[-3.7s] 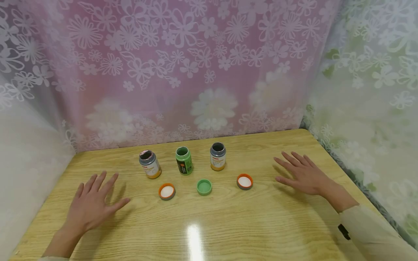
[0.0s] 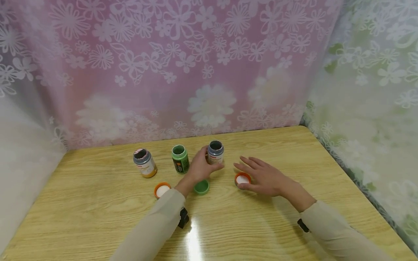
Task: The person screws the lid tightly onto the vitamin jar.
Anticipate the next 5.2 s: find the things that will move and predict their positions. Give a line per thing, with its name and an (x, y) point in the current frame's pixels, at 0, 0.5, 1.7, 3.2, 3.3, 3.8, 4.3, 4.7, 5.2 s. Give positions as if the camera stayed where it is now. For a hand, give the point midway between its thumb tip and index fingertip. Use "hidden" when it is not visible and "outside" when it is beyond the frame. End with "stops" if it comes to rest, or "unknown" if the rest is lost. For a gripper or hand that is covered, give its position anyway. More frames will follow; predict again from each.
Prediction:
grey jar lid with orange and white inside: (242, 180) (242, 180) (242, 163) (221, 134) (219, 135) (216, 140) (216, 144) stops

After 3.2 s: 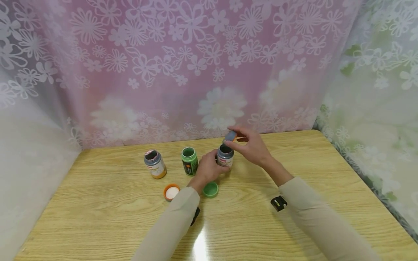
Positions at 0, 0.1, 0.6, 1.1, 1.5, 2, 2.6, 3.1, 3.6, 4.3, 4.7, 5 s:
grey jar lid with orange and white inside: (231, 137) (229, 138) (226, 143) (225, 146) stops
right hand: (231, 135) (231, 137) (232, 146) (232, 150) (229, 141) (226, 149) stops

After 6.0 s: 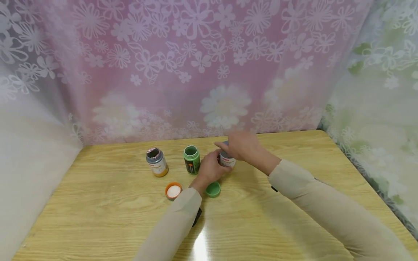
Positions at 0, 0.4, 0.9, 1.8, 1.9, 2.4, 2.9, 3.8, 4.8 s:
left hand: (234, 159) (233, 160) (234, 161) (233, 158) (232, 157) (213, 143) (196, 148) (200, 158) (200, 162)
right hand: (229, 146) (229, 151) (230, 149) (228, 139) (228, 138) (234, 140) (220, 167) (210, 189) (212, 193)

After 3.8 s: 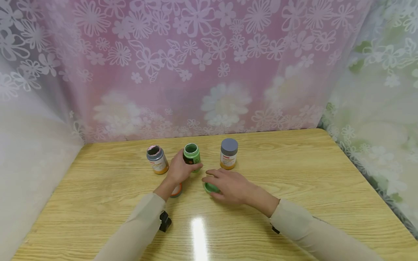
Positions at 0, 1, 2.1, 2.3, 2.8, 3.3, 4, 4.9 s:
green jar lid: (211, 187) (210, 188) (204, 137) (200, 132) (193, 137) (189, 143) (191, 147) (190, 148)
right hand: (210, 187) (213, 191) (203, 140) (199, 133) (193, 138) (194, 146) (196, 151) (190, 151)

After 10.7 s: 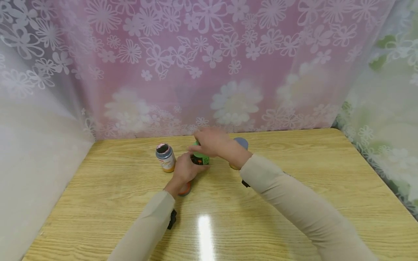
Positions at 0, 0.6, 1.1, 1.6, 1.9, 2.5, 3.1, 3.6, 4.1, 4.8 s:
left hand: (209, 160) (210, 160) (210, 160) (210, 161) (210, 161) (210, 161) (208, 158) (189, 168) (160, 167) (168, 158)
right hand: (197, 147) (199, 151) (199, 152) (199, 151) (199, 152) (197, 151) (197, 149) (198, 149) (186, 168) (181, 189)

